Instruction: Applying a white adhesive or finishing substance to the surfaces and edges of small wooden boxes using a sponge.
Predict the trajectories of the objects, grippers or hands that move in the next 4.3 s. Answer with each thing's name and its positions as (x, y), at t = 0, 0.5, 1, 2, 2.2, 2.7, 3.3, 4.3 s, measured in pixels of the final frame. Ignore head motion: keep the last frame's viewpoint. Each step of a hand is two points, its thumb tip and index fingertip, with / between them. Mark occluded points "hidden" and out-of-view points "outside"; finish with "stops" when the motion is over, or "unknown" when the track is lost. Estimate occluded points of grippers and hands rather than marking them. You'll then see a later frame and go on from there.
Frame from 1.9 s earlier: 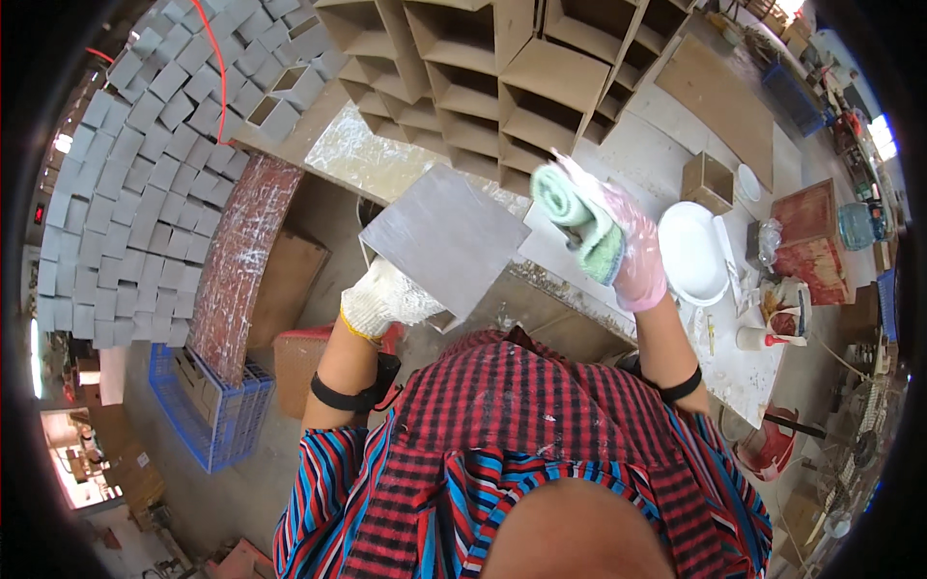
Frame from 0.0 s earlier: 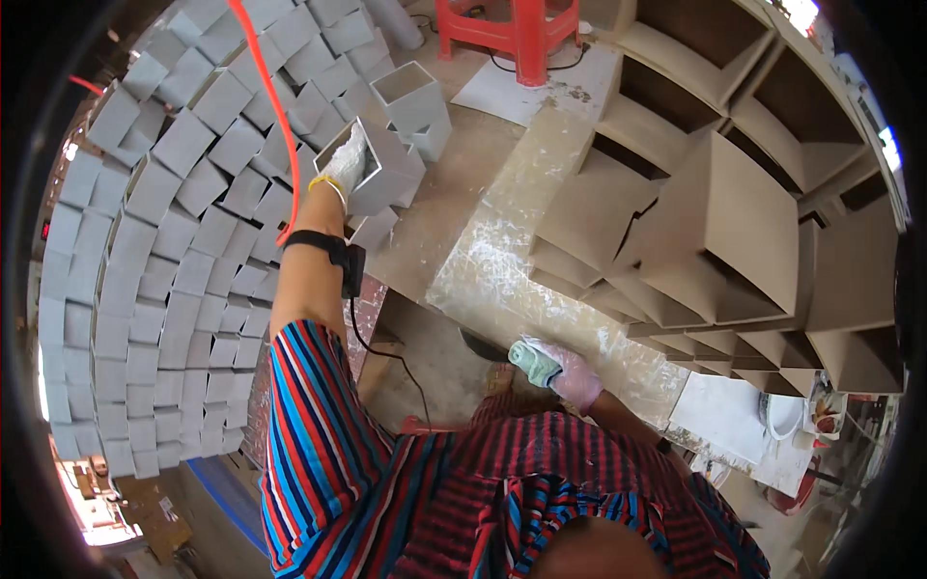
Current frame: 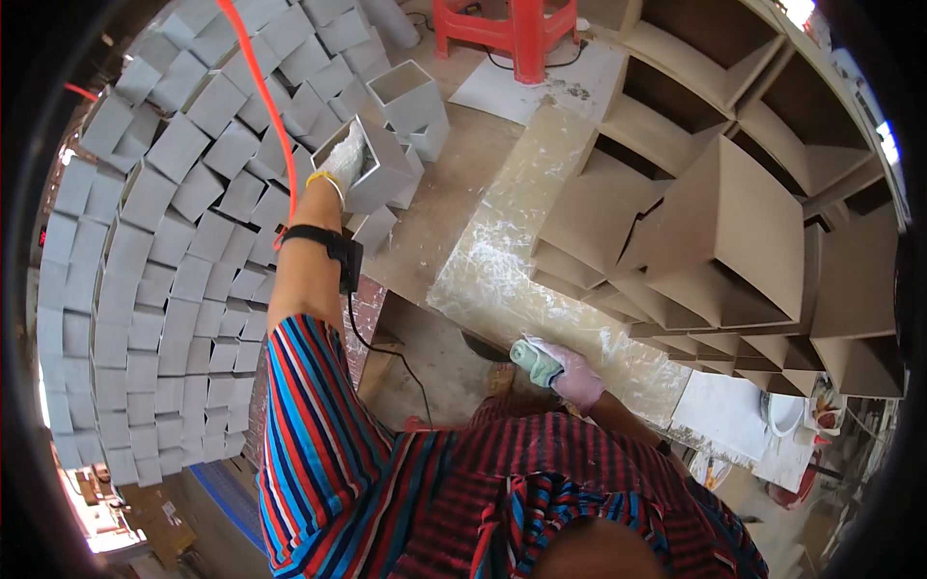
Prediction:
folded green cloth: (535, 360) (536, 345) (549, 347) (671, 443) (678, 427) (697, 424) (703, 422) (733, 393)
brown wooden box: hidden hidden hidden hidden hidden hidden (532, 211) (678, 431)
beige sponge: hidden hidden hidden (773, 404) (773, 404) hidden hidden (736, 341)
left hand: (356, 123)/(352, 143) (365, 116)/(367, 127) (382, 121)/(382, 114) (657, 417)/(647, 383) (660, 407)/(655, 375) (579, 308)/(574, 290) (521, 228)/(518, 218) (659, 436)/(659, 422)
right hand: (534, 371)/(530, 341) (540, 345)/(534, 330) (547, 356)/(548, 330) (666, 435)/(685, 394) (653, 440)/(689, 389) (687, 423)/(694, 399) (698, 422)/(708, 409) (735, 356)/(736, 337)

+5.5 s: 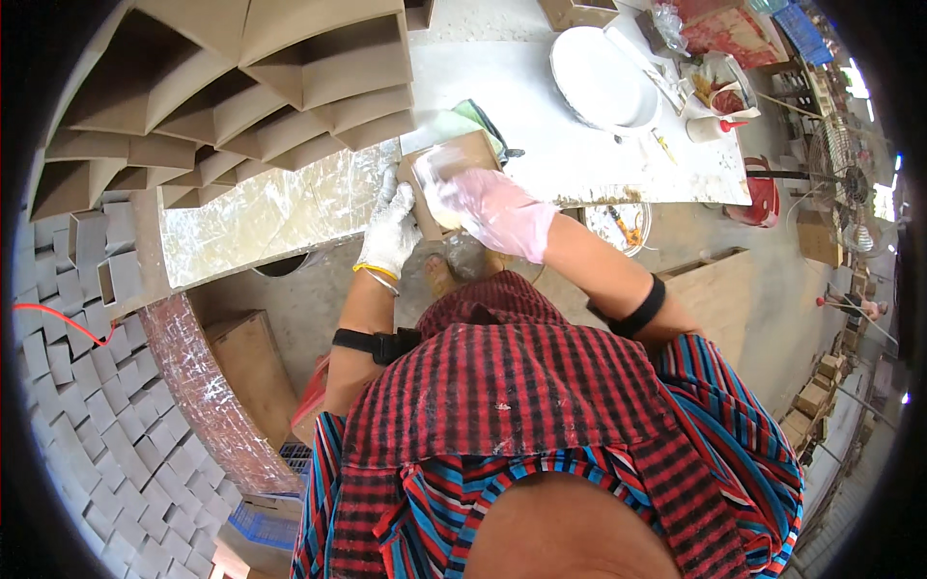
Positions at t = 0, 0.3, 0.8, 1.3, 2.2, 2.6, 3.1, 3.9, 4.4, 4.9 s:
brown wooden box: (452, 182) (453, 181) (455, 179) (454, 178) (453, 178) (459, 175) (454, 179) (446, 176) (420, 167) (418, 179)
beige sponge: (443, 204) (427, 175) (448, 210) (478, 144) (469, 133) (464, 143) (473, 160) (434, 151) (411, 145) (436, 186)
left hand: (408, 187)/(401, 167) (407, 180)/(406, 162) (409, 178)/(400, 165) (405, 181)/(397, 165) (404, 180)/(397, 168) (407, 177)/(405, 164) (407, 178)/(399, 165) (407, 179)/(403, 167) (399, 180)/(404, 166) (387, 191)/(399, 179)
right hand: (466, 205)/(448, 192) (445, 192)/(425, 175) (471, 221)/(442, 207) (489, 144)/(487, 136) (467, 146)/(464, 142) (465, 131)/(454, 127) (467, 150)/(461, 150) (426, 155)/(435, 141) (412, 158)/(410, 146) (415, 197)/(403, 181)

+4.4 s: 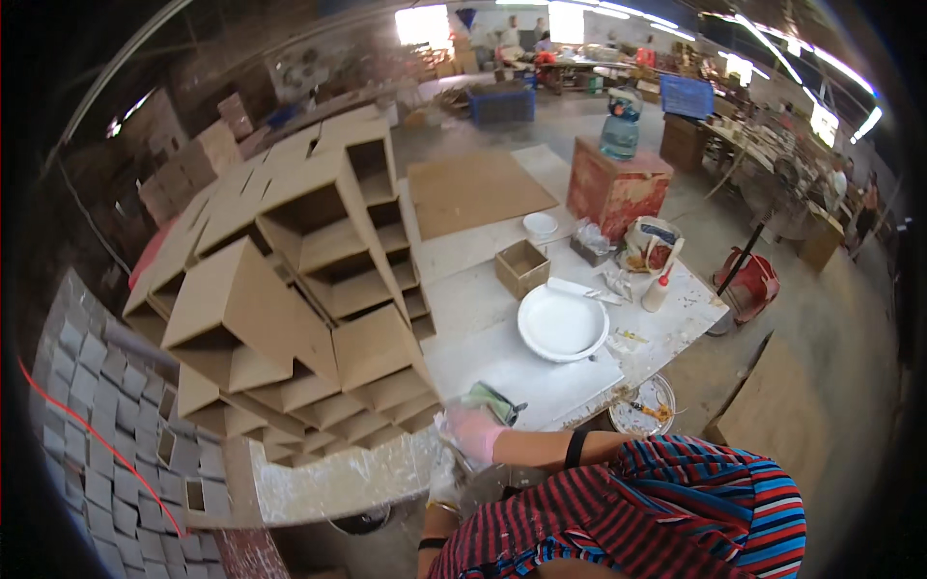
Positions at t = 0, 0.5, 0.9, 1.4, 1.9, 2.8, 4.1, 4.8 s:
brown wooden box: (461, 437) (462, 446) (488, 429) stops
beige sponge: (445, 424) (466, 446) (485, 464) (495, 397) (496, 400) (515, 446) (484, 412) (510, 426)
right hand: (450, 432)/(447, 424) (459, 457)/(448, 448) (487, 458)/(484, 450) (516, 394)/(501, 394) (511, 398)/(502, 393) (527, 446)/(516, 441) (485, 408)/(484, 400) (531, 422)/(524, 416)

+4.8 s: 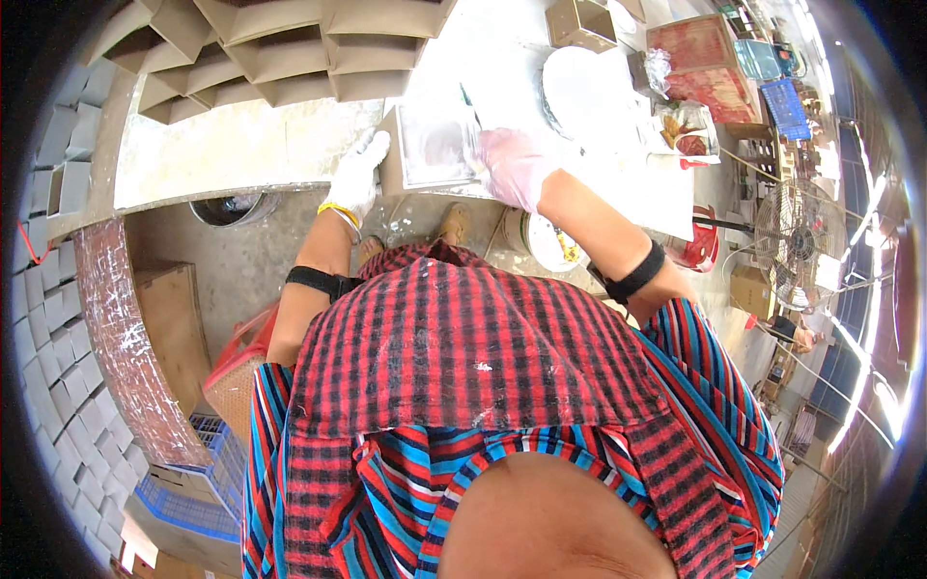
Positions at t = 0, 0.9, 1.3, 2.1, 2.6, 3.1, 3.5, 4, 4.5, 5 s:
folded green cloth: (453, 98) (453, 98) (420, 114) (495, 87) (517, 105) (491, 142) (516, 165) (530, 121) (429, 95) (428, 98)
brown wooden box: (433, 148) (416, 161) (340, 197) (452, 140) (465, 137) (464, 134) (456, 134) (462, 134) (457, 140) (454, 144)
beige sponge: (477, 156) (482, 68) (494, 74) stops
left hand: (386, 135)/(387, 130) (364, 154)/(367, 146) (312, 196)/(314, 181) (471, 186)/(473, 149) (465, 181)/(446, 163) (453, 185)/(429, 113) (437, 182)/(426, 123) (455, 193)/(469, 147) (478, 193)/(487, 158) (470, 190)/(479, 164)
right hand: (492, 169)/(487, 156) (471, 95)/(468, 66) (413, 131)/(444, 87) (483, 105)/(495, 68) (514, 126)/(521, 103) (483, 165)/(480, 134) (520, 163)/(507, 148) (534, 132)/(522, 109) (429, 105)/(422, 92) (433, 94)/(421, 87)

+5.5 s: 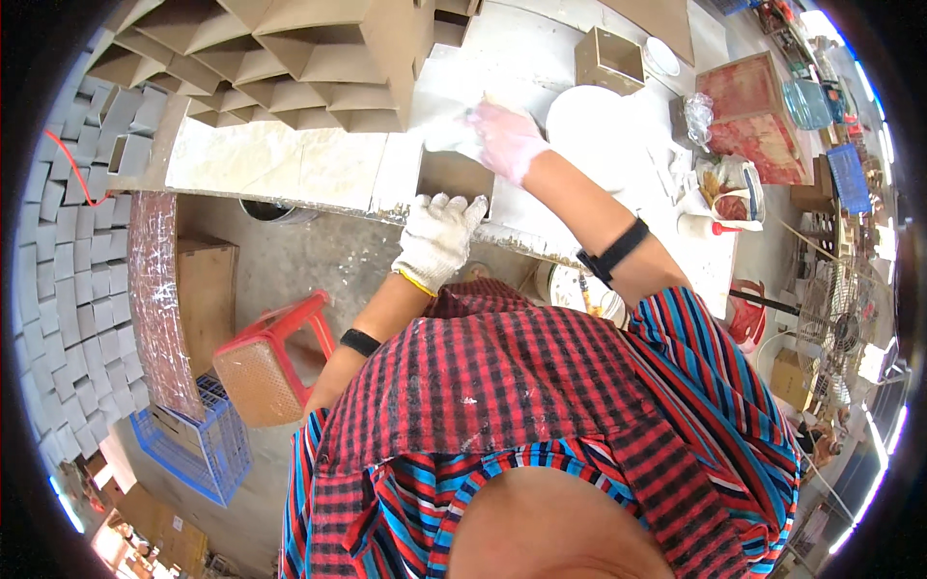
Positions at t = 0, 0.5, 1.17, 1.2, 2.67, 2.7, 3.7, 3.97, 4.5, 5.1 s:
folded green cloth: (452, 135) (466, 137) (574, 231) (574, 229) (699, 188) (701, 180) (595, 99) (509, 120) (565, 159) (585, 137)
brown wooden box: (455, 181) (440, 173) (446, 169) (444, 170) (566, 94) (571, 92) (536, 19) (537, 31) (488, 41) (504, 39)
left hand: (463, 232)/(476, 209) (458, 225)/(465, 203) (468, 172)/(471, 169) (468, 175)/(473, 172) (540, 36)/(595, 52) (541, 34)/(596, 49) outside outside (425, 17)/(466, 4) (520, 51)/(510, 28)
right hand: (478, 146)/(459, 125) (493, 162)/(487, 136) (565, 241)/(582, 219) (565, 242)/(581, 221) (695, 191)/(727, 161) (691, 186)/(729, 158) (594, 129)/(620, 27) (550, 124)/(583, 37) (583, 180)/(585, 98) (588, 170)/(591, 112)

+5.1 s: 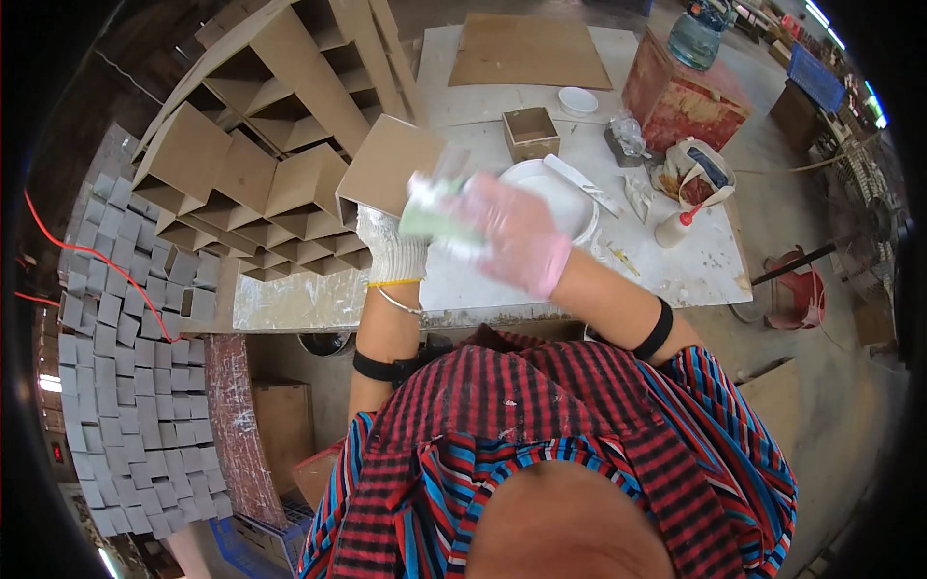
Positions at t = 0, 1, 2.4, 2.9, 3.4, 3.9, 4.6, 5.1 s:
folded green cloth: (440, 217) (416, 214) (563, 209) (520, 167) (499, 142) (456, 198) (467, 142) (485, 159)
brown wooden box: (403, 175) (407, 163) (436, 211) (485, 191) (483, 191) (485, 177) (485, 193) (479, 190)
left hand: (412, 179)/(406, 164) (378, 154)/(405, 139) (403, 200)/(421, 194) (480, 174)/(484, 170) (444, 165)/(465, 166) (461, 155)/(488, 164) (467, 155)/(483, 156) (451, 153)/(473, 155)
right hand: (460, 235)/(431, 202) (427, 224)/(405, 180) (558, 208)/(567, 198) (521, 178)/(517, 150) (496, 159)/(482, 128) (467, 202)/(440, 168) (463, 158)/(451, 120) (489, 168)/(473, 134)

